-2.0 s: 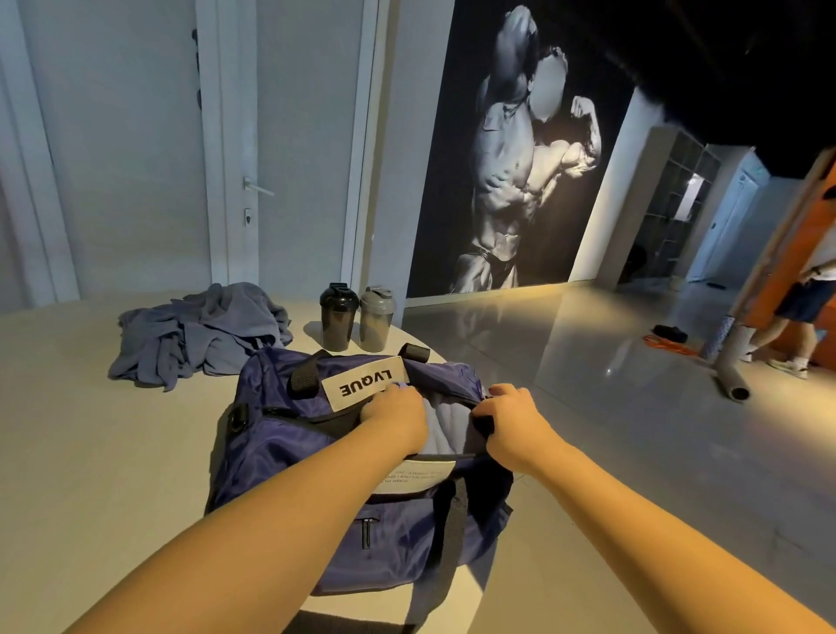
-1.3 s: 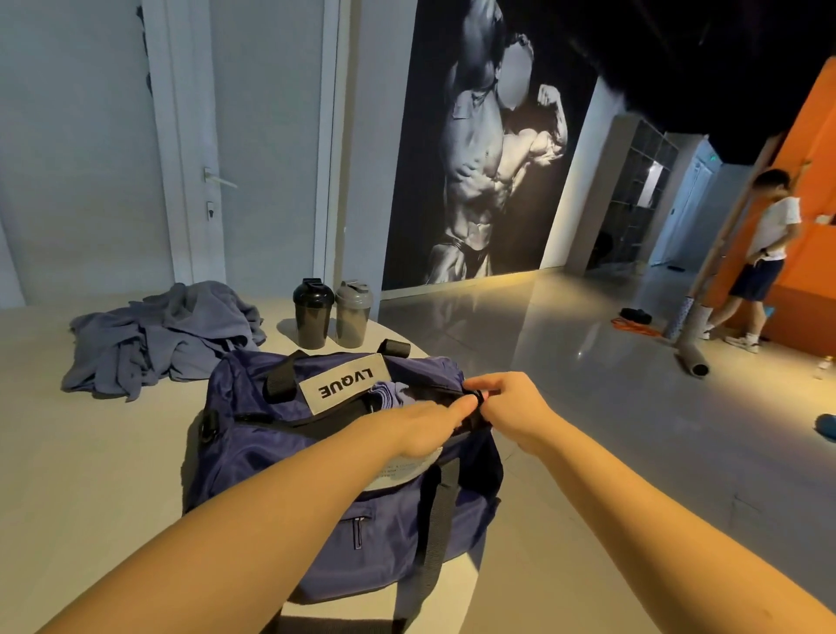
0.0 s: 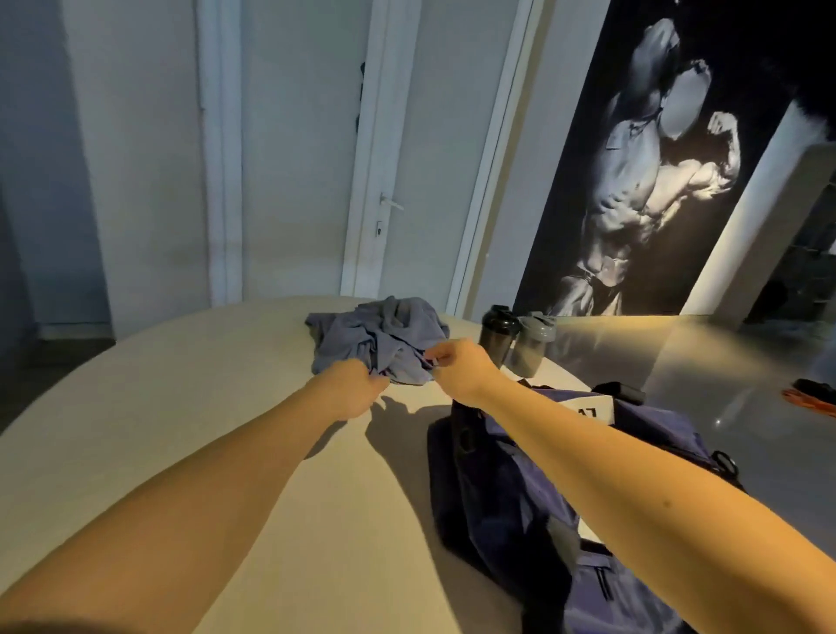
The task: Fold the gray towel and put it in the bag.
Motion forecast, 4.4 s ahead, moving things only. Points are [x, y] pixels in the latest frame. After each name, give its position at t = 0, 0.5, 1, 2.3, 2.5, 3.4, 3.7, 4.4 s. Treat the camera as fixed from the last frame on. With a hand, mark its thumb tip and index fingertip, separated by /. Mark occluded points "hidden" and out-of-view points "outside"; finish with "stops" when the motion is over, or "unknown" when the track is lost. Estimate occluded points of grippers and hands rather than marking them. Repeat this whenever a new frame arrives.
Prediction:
gray towel: hidden [377, 336] [383, 332] [318, 483] [311, 546] [309, 622] [305, 574] [279, 528]
left hand: [380, 380]/[358, 402] [358, 348]/[346, 346] [373, 333]/[361, 327] [279, 298]/[265, 309] [252, 403]/[247, 377] [281, 602]/[254, 576] [158, 547]/[141, 553] [124, 354]/[122, 388]
right hand: [450, 376]/[446, 385] [410, 343]/[421, 317] [410, 338]/[411, 335] [401, 294]/[393, 312] [404, 381]/[400, 397] [384, 407]/[375, 432] [419, 390]/[412, 401] [358, 348]/[365, 375]

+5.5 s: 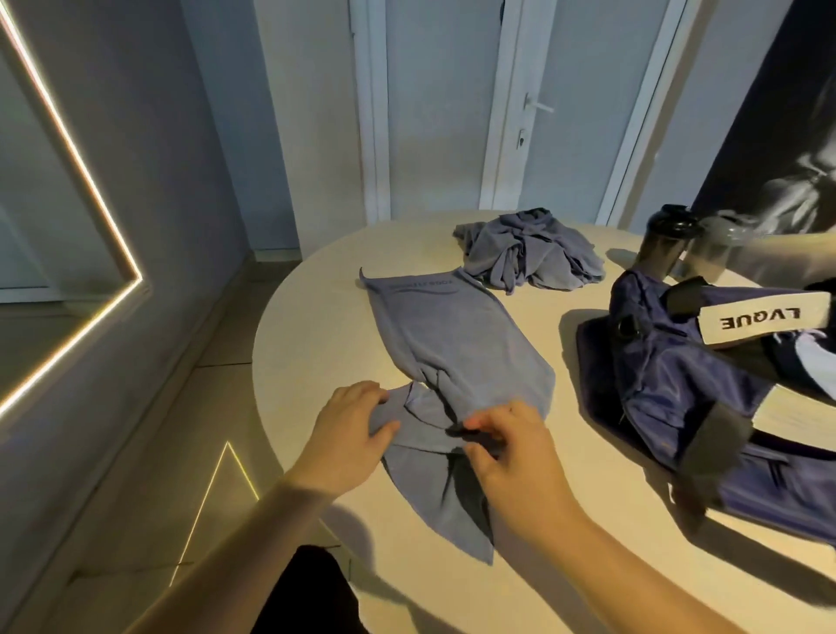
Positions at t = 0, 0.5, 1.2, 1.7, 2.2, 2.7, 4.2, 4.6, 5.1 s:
gray towel: [455, 386] [463, 406] [487, 426] [475, 453] [454, 491] [413, 385] [420, 330] [424, 274] [432, 252]
left hand: [392, 421]/[384, 400] [361, 486]/[381, 451] [374, 530]/[372, 537] [316, 469]/[336, 486] [323, 413]/[336, 431] [337, 266]/[335, 275] [353, 219]/[350, 221] [353, 102]/[344, 102] [338, 52]/[300, 54]
right hand: [472, 446]/[464, 435] [504, 536]/[490, 527] [601, 505]/[589, 498] [600, 536]/[580, 518] [573, 427]/[567, 437] [472, 276]/[478, 288] [517, 242]/[524, 247] [571, 196]/[580, 199] [591, 125]/[612, 136]

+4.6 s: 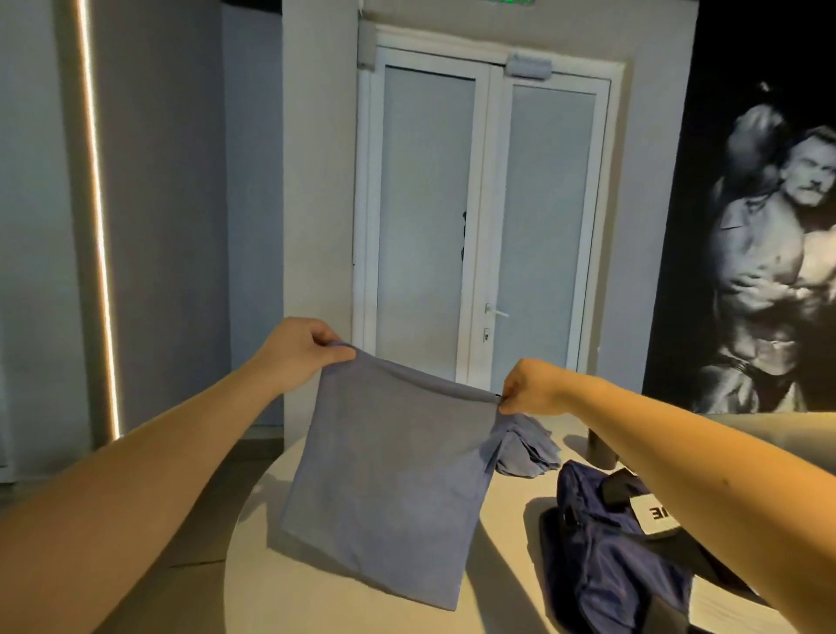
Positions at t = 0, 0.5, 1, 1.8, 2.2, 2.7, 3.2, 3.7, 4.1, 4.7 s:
gray towel: [395, 471] [401, 454] [415, 469] [426, 461] [399, 444] [399, 444] [398, 550] [401, 624] [399, 577] [403, 570]
left hand: [351, 353]/[345, 353] [345, 331]/[323, 333] [335, 369]/[318, 370] [337, 384]/[332, 374] [327, 334]/[323, 347] [336, 360]/[331, 356] [308, 570]/[306, 549] outside [326, 513]/[326, 521] [327, 522]/[327, 510]
right hand: [502, 409]/[510, 411] [505, 367]/[521, 372] [508, 362]/[513, 367] [513, 351]/[503, 346] [501, 347]/[495, 360] [486, 366]/[482, 362] [505, 522]/[499, 524] [515, 627]/[503, 622] [476, 515]/[470, 516] [465, 511]/[471, 509]

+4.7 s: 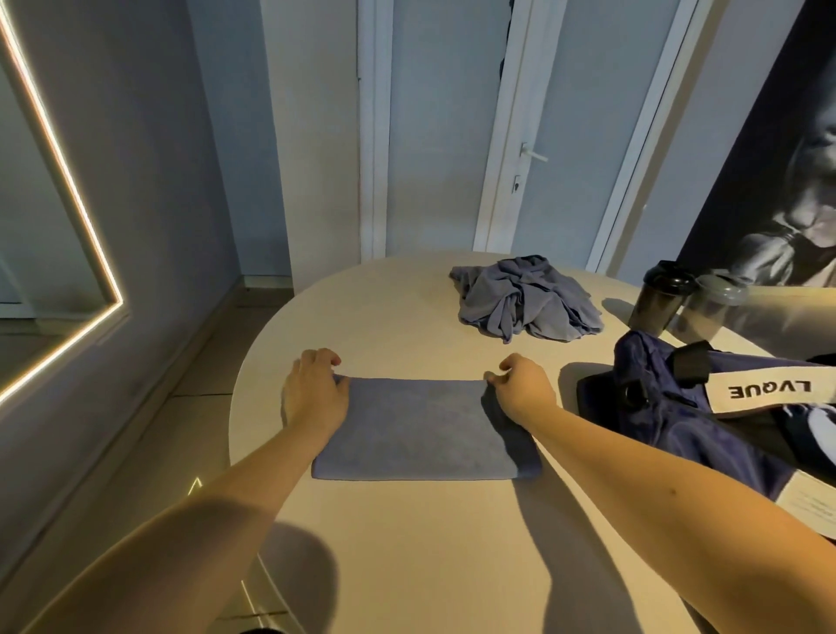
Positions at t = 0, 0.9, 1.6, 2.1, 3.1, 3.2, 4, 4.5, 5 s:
gray towel: [425, 429] [411, 437] [471, 581] [484, 607] [441, 484] [440, 485] [436, 501] [452, 534] [669, 466]
left hand: [340, 379]/[338, 367] [498, 482]/[487, 438] outside outside [398, 434]/[391, 445] [401, 435]/[390, 436] [425, 466]/[412, 445] [448, 505]/[421, 482] [673, 483]/[669, 447]
right hand: [495, 374]/[501, 373] [505, 411]/[501, 400] outside/[571, 560] outside [479, 426]/[485, 441] [480, 426]/[488, 444] [472, 462]/[474, 422] [496, 555]/[508, 554] [695, 450]/[736, 392]

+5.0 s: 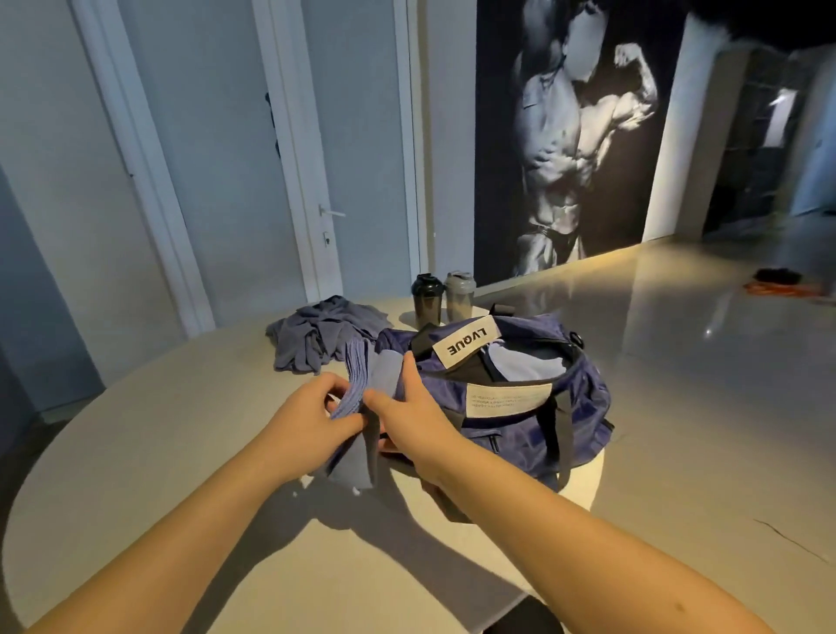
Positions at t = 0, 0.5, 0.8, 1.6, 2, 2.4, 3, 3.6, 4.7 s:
gray towel: [363, 408] [482, 333] [489, 325] [453, 363] [451, 359] [442, 352] [446, 365] [445, 362] [414, 370]
navy duffel bag: [503, 405] [503, 405] [491, 410] [488, 421] [488, 419] [484, 407] [488, 411] [489, 418] [449, 354]
left hand: [366, 417]/[362, 396] [462, 325]/[483, 311] [452, 370]/[449, 374] [428, 383]/[413, 372] [413, 361]/[397, 366] [404, 314]/[403, 330] [409, 330]/[411, 320] [443, 369]/[427, 384] [293, 366]/[298, 367]
right hand: [365, 390]/[396, 348] [473, 319]/[480, 312] [488, 318]/[493, 308] [458, 381]/[468, 373] [458, 377]/[462, 363] [454, 375]/[456, 368] [481, 387]/[466, 374] [472, 378]/[455, 381] [349, 330]/[348, 336]

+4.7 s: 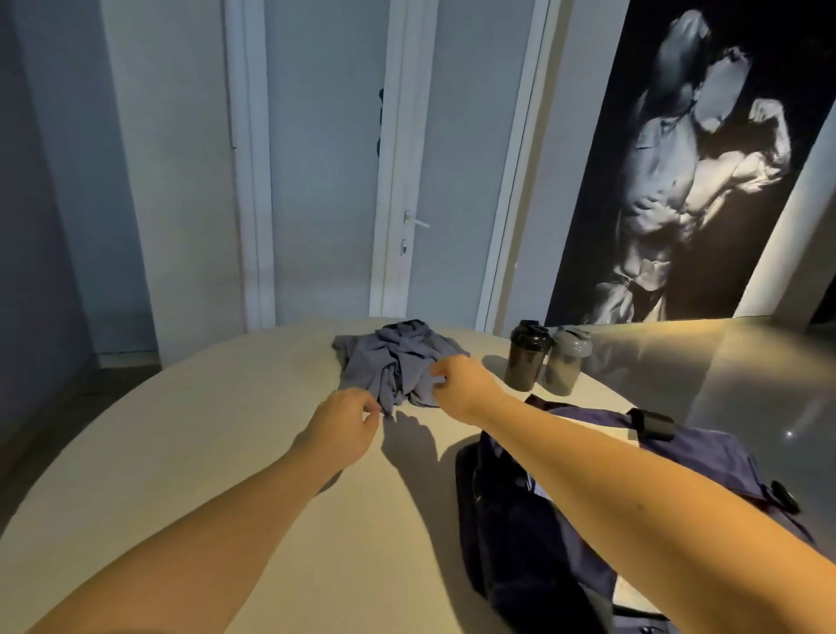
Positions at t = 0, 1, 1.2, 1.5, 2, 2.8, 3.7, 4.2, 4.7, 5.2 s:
gray towel: [408, 362] [432, 327] [442, 295] [428, 302] [330, 254] [149, 399] [256, 439] [255, 492] [257, 557] outside
left hand: [370, 414]/[375, 416] [425, 282]/[406, 258] [431, 245]/[410, 224] [433, 230]/[414, 223] outside outside [65, 97]/[65, 118] [186, 308]/[195, 312] [211, 428]/[191, 397] outside
right hand: [450, 387]/[450, 396] [442, 255]/[440, 272] [456, 199]/[442, 207] [464, 146]/[443, 151] outside/[380, 70] [380, 19]/[361, 30] [402, 145]/[396, 138] [339, 308]/[335, 307] [323, 407]/[319, 399] outside

